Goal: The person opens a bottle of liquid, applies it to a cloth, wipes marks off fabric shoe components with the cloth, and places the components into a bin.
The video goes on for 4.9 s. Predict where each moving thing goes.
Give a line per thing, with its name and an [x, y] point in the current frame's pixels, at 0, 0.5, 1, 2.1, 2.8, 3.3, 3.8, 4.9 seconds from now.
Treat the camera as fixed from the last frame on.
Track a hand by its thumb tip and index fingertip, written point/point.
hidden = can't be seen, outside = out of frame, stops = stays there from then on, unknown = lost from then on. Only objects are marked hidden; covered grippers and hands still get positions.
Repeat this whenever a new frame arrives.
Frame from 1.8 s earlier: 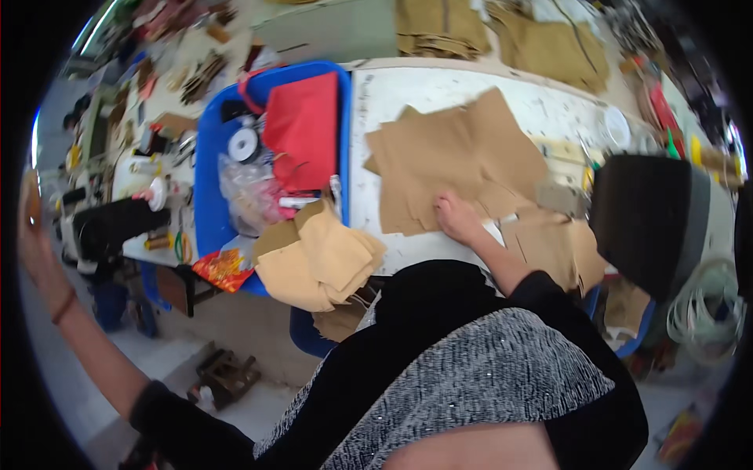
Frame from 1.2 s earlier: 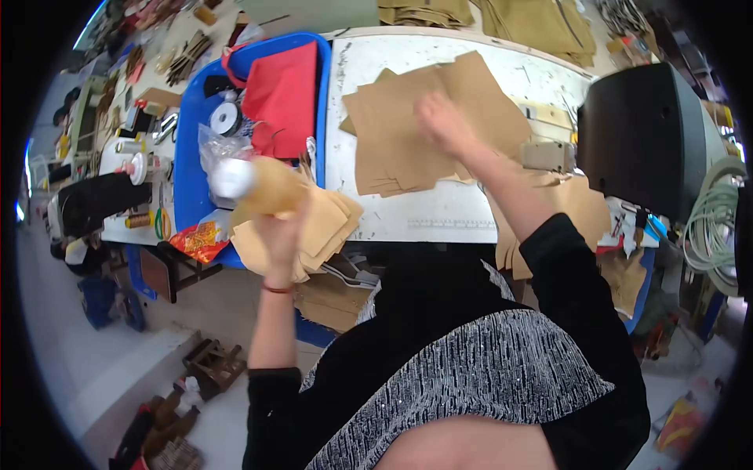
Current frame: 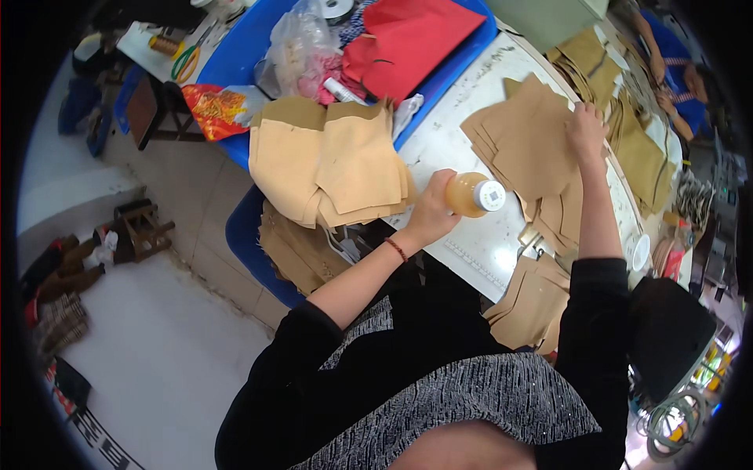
bottle of amber liquid: [469, 194] [474, 190] [466, 191] [466, 191] [466, 191] [466, 191] [461, 161] [463, 304]
white bottle cap: [491, 195] [495, 196] [484, 196] [484, 196] [484, 196] [484, 196] [477, 172] hidden
pink checked cloth: [318, 78] [318, 78] [318, 78] [345, 79] [324, 83] [449, 290] [563, 270] [549, 261]
left hand: [461, 208]/[457, 175] [467, 200]/[459, 165] [390, 183]/[394, 151] [330, 69]/[330, 64] [245, 50]/[237, 50] [438, 285]/[434, 284] [487, 178]/[453, 143] [472, 300]/[467, 283]
right hand: [573, 118]/[577, 108] [482, 101]/[485, 94] [513, 81]/[516, 78] [469, 233]/[473, 233] [463, 234]/[465, 231] [454, 268]/[456, 255] [537, 244]/[554, 235] [468, 303]/[488, 290]

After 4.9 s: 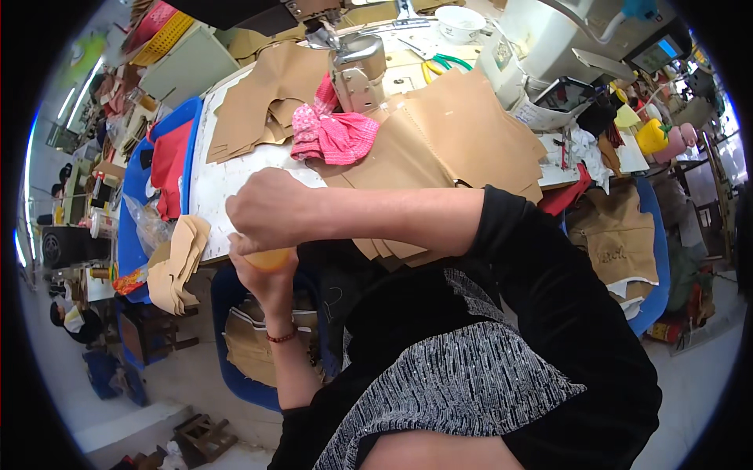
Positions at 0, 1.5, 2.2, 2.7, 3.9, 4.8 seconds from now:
bottle of amber liquid: [268, 253] [317, 283] [277, 250] [254, 257] [228, 242] [197, 218]
white bottle cap: hidden [284, 263] [254, 239] [255, 210] [263, 214] [259, 216]
left hand: [295, 244]/[248, 232] [330, 299]/[307, 248] [308, 258]/[269, 230] [288, 260]/[245, 240] [238, 245]/[230, 223] [225, 208]/[193, 203]
right hand: [242, 241]/[254, 213] [287, 273]/[291, 250] [280, 235]/[271, 221] [277, 212]/[258, 196] [279, 220]/[263, 182] [285, 218]/[271, 181]

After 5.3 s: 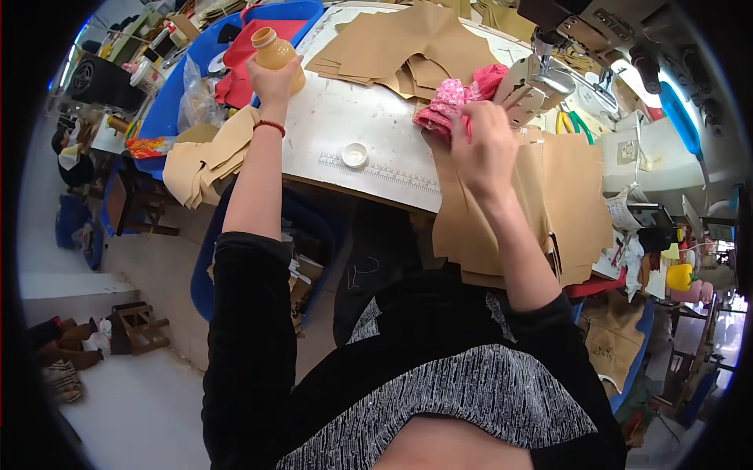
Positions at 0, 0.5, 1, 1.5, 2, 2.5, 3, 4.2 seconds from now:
pink checked cloth: [456, 101] [456, 101] [456, 101] [442, 105] [453, 125] [438, 164] [422, 170] [375, 126]
left hand: [300, 58]/[259, 56] [279, 90]/[251, 77] [457, 95]/[462, 89] [460, 143]/[461, 136] [448, 90]/[453, 79] [419, 125]/[424, 116] [355, 161]/[346, 160] [368, 147]/[343, 117]
right hand: [450, 122]/[459, 116] [504, 136]/[505, 128] [471, 84]/[473, 82] [481, 111]/[485, 97] [450, 90]/[456, 66] [428, 124]/[432, 110] [418, 147]/[422, 135] [367, 142]/[371, 132]

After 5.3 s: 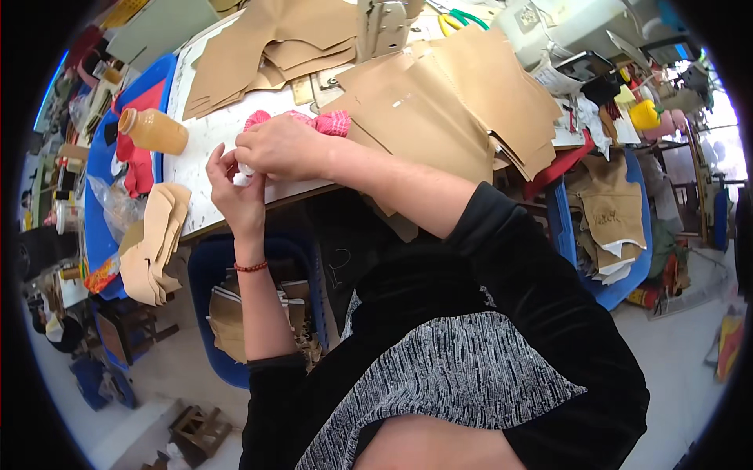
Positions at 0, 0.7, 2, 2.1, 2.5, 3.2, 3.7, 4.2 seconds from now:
white bottle cap: [242, 175] [224, 172] [230, 171] stops
pink checked cloth: [294, 123] [335, 168] [585, 126] [583, 126] stops
left hand: [261, 163]/[225, 145] [237, 167]/[202, 162] [408, 186]/[420, 167] [405, 187]/[415, 168] [390, 150]/[372, 121] [372, 109]/[364, 112] [375, 121]/[359, 104] [353, 125]/[338, 103]
right hand: [260, 165]/[246, 159] [330, 151]/[337, 143] [595, 98]/[601, 98] [594, 99]/[601, 99] [590, 98]/[595, 96] stops

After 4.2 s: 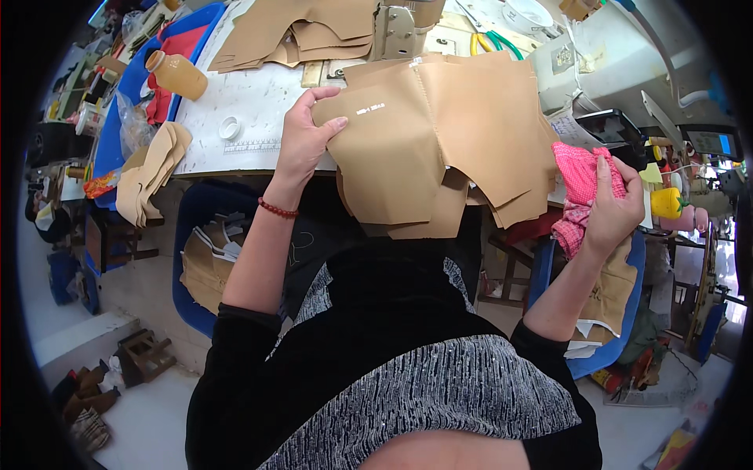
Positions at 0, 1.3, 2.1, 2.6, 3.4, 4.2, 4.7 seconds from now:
pink checked cloth: [582, 188] [575, 184] [570, 171] [562, 156] [546, 126] [387, 101] [391, 99]
stitched tan shoe component: [433, 135] [383, 134] [384, 134] [384, 133] [399, 149] [390, 154] [389, 156]
left hand: [347, 119]/[341, 94] [307, 117]/[286, 86] [306, 129]/[284, 100] [406, 185]/[414, 151] [427, 204]/[425, 155] [362, 177]/[355, 153] [353, 177]/[349, 156]
right hand: [604, 157]/[610, 158] [595, 153]/[602, 153] [590, 138]/[597, 137] unknown

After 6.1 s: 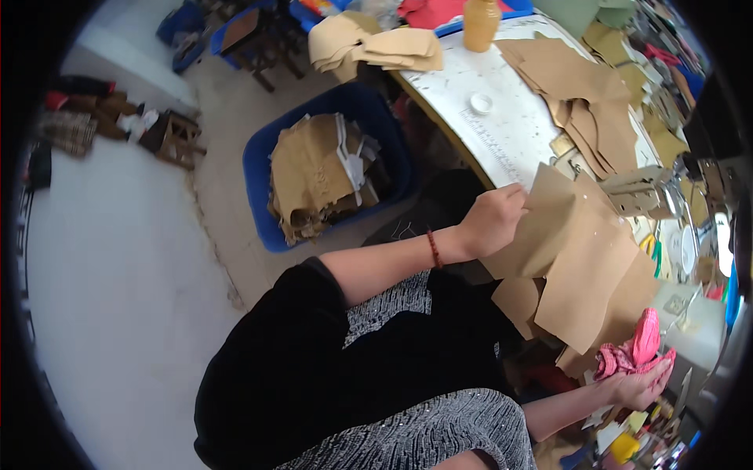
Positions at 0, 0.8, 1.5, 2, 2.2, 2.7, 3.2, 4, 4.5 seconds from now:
pink checked cloth: [635, 350] [646, 358] [638, 375] [637, 379] [626, 380] [619, 381] [613, 387] stops
stitched tan shoe component: [565, 247] [338, 160] [328, 163] [325, 160] [329, 165] [371, 176] stops
stitched tan shoe component: [612, 308] [612, 308] [612, 308] [612, 308] [612, 308] [612, 308] [588, 288] [597, 322] [599, 324]
left hand: [526, 212]/[522, 204] [299, 159]/[300, 160] [340, 166]/[328, 161] [350, 175]/[342, 171] [360, 159]/[358, 151] [537, 222]/[547, 216] [552, 233]/[572, 206] [559, 329]/[557, 325] [562, 332]/[561, 328]
right hand: [670, 363]/[671, 361] [678, 369]/[679, 368] [673, 383]/[672, 385] [667, 392]/[669, 391] [656, 394]/[659, 395] [646, 394]/[650, 394] [640, 396]/[644, 397] stops

